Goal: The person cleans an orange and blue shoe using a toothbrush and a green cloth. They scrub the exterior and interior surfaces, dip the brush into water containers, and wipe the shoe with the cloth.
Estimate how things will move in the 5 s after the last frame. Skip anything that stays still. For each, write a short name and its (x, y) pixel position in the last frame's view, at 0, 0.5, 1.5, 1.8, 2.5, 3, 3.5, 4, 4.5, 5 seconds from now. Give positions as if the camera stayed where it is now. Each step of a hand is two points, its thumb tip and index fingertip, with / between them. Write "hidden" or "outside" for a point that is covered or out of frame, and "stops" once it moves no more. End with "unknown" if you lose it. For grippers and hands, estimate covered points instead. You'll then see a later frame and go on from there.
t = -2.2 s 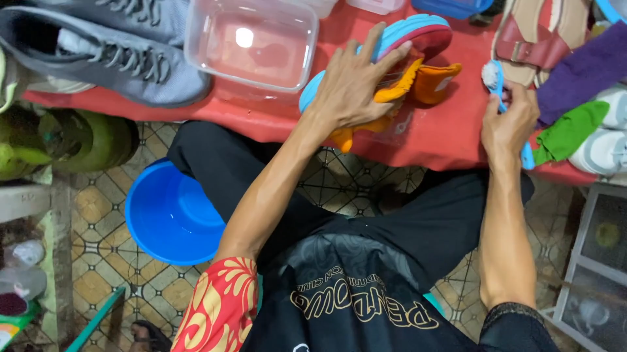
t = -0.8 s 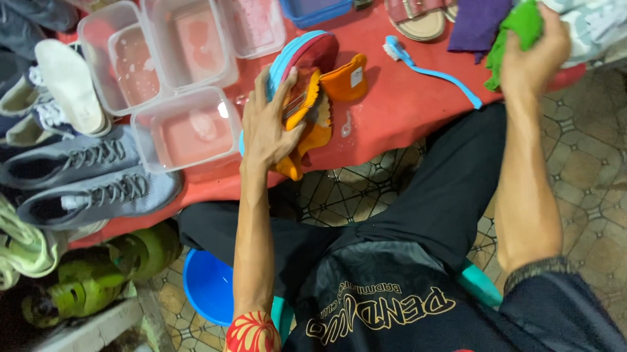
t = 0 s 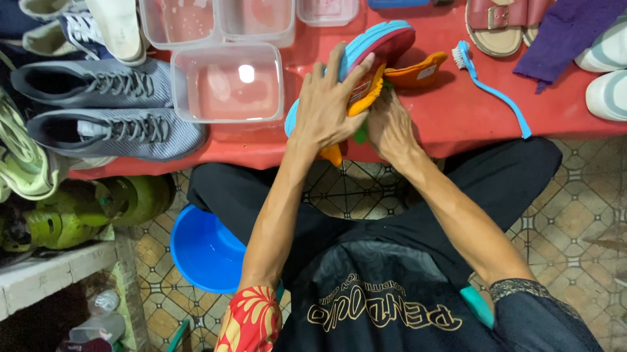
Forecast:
orange and blue shoe: (361, 83) (360, 84) (357, 83) (356, 84) (357, 85) (358, 82) (365, 81) (372, 85) (405, 111) (405, 119)
green cloth: (364, 129) (385, 93) (454, 125) (402, 133) (385, 150) (366, 125) (552, 126) (612, 55) stops
left hand: (367, 107)/(372, 53) (365, 107)/(374, 57) (364, 99)/(367, 49) (370, 100)/(367, 51) (367, 103)/(369, 52) (367, 108)/(371, 55) (366, 117)/(374, 55) (344, 109)/(351, 49) (379, 141)/(361, 92) (400, 117)/(390, 76)
right hand: (366, 112)/(364, 84) (356, 113)/(357, 96) (489, 113)/(490, 94) (414, 133)/(426, 136) (397, 157)/(384, 136) (364, 155)/(346, 121) (547, 131)/(557, 122) (573, 67)/(598, 60) (434, 141)/(436, 144) (457, 109)/(441, 98)

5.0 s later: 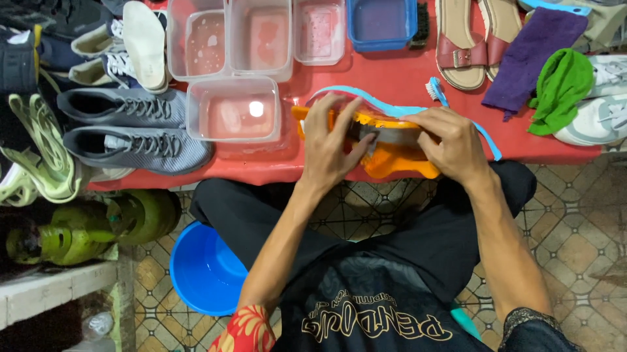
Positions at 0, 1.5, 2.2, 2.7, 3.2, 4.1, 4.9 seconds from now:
orange and blue shoe: (377, 135) (370, 130) (374, 142) (364, 146) (358, 132) (350, 128) (334, 139)
blue toothbrush: (446, 104) (446, 104) (446, 104) (446, 104) (446, 104) (458, 80) (197, 104)
left hand: (373, 134)/(360, 99) (367, 97)/(357, 105) (367, 120)/(362, 121) (359, 123)/(361, 130) (355, 137)/(342, 128) (363, 129)/(352, 91) (352, 147)/(343, 122)
right hand: (421, 127)/(407, 118) (431, 106)/(427, 105) (442, 125)/(445, 128) (424, 122)/(428, 128) (419, 118)/(420, 122) (463, 91)/(466, 88) (219, 104)/(219, 100)

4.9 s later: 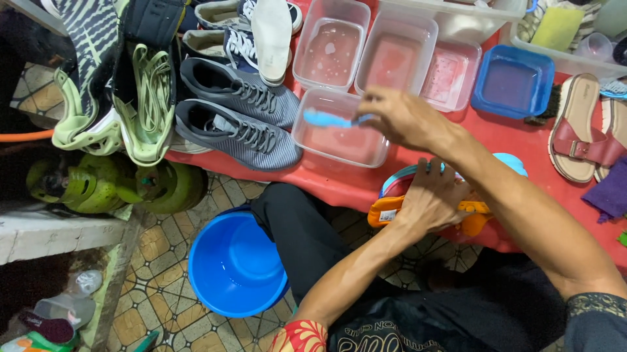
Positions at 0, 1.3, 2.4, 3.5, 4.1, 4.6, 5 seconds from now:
orange and blue shoe: (446, 194) (424, 206) (474, 206) (468, 174) (473, 178) stops
blue toothbrush: (338, 120) (330, 58) (520, 82) outside hidden hidden hidden
left hand: (462, 207)/(466, 181) (467, 221)/(465, 188) (475, 220)/(490, 181) (484, 186)/(491, 145) (488, 196)/(497, 154) stops
right hand: (359, 127)/(356, 122) (351, 64)/(353, 70) (475, 93)/(474, 75) (593, 208)/(586, 182) (497, 222)/(501, 231) (495, 223)/(496, 231) (492, 221)/(489, 226)

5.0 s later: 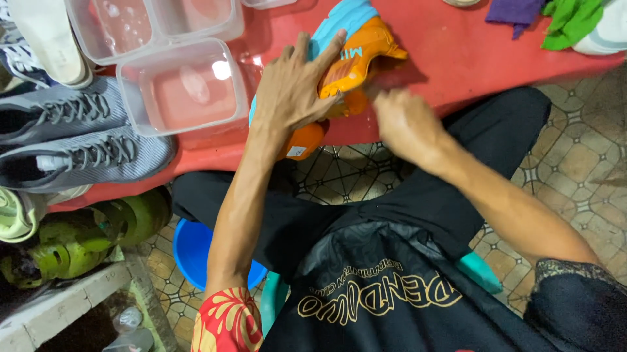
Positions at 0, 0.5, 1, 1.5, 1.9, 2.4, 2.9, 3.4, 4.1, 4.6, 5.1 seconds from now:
blue toothbrush: hidden (371, 98) hidden hidden hidden hidden hidden hidden (380, 82) (377, 88) (398, 82)
left hand: (353, 90)/(342, 32) (353, 92)/(345, 35) (353, 90)/(344, 32) (360, 97)/(349, 38) (357, 98)/(350, 42) (357, 98)/(352, 42) (347, 81)/(338, 28) (348, 81)/(338, 31) (357, 102)/(351, 39) stops
right hand: (386, 105)/(388, 111) (388, 118)/(386, 126) (389, 116)/(384, 123) (392, 93)/(387, 96) (387, 118)/(392, 123) (385, 124)/(391, 124) (393, 90)/(373, 76) (391, 85)/(378, 76) (396, 111)/(382, 85) (392, 118)/(374, 91) (400, 103)/(390, 72)

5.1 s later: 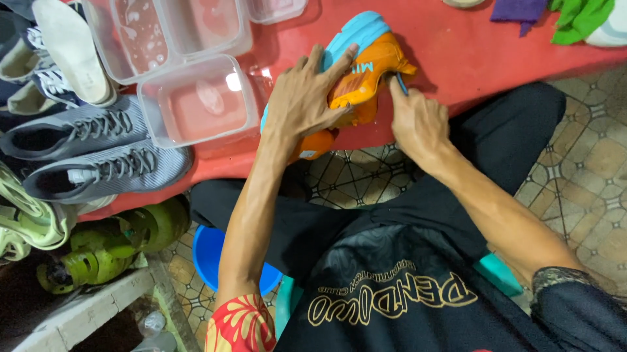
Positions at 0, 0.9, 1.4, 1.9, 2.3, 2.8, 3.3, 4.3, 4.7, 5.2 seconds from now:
orange and blue shoe: (343, 84) (339, 86) (339, 86) (338, 86) (336, 86) (332, 85) (327, 84) (354, 94) stops
blue toothbrush: (403, 86) hidden hidden (368, 112) (383, 93) (361, 99) (383, 93) hidden hidden hidden
left hand: (361, 108)/(354, 47) (356, 101)/(349, 48) (362, 106)/(355, 47) (363, 110)/(356, 47) (359, 101)/(352, 45) (349, 84)/(342, 39) (339, 80)/(335, 35) (368, 112)/(362, 63) (365, 115)/(363, 63) (359, 122)/(366, 64)
right hand: (406, 107)/(395, 77) (402, 111)/(392, 77) (395, 123)/(398, 127) (386, 133)/(360, 103) (397, 120)/(399, 126) (376, 121)/(380, 120) (391, 109)/(378, 80) (399, 131)/(403, 124) (391, 140)/(388, 128) (391, 141)/(385, 139)

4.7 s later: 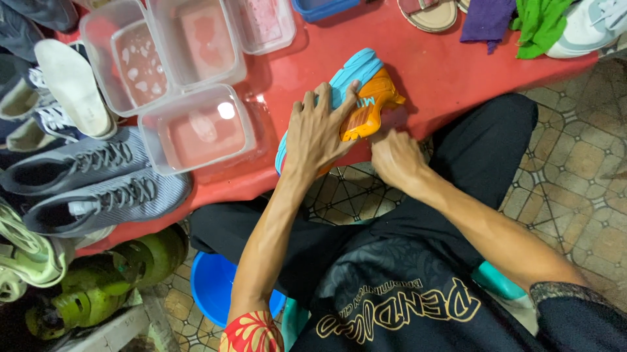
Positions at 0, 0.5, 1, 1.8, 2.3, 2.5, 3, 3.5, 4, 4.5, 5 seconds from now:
right hand: (383, 154)/(379, 143) (384, 155)/(377, 153) (390, 144)/(391, 146) (382, 132)/(389, 141) (387, 154)/(384, 158) (392, 154)/(392, 152) (396, 156)/(395, 157) (389, 157)/(388, 164) (374, 150)/(373, 143) (383, 159)/(382, 156) (393, 151)/(396, 151)

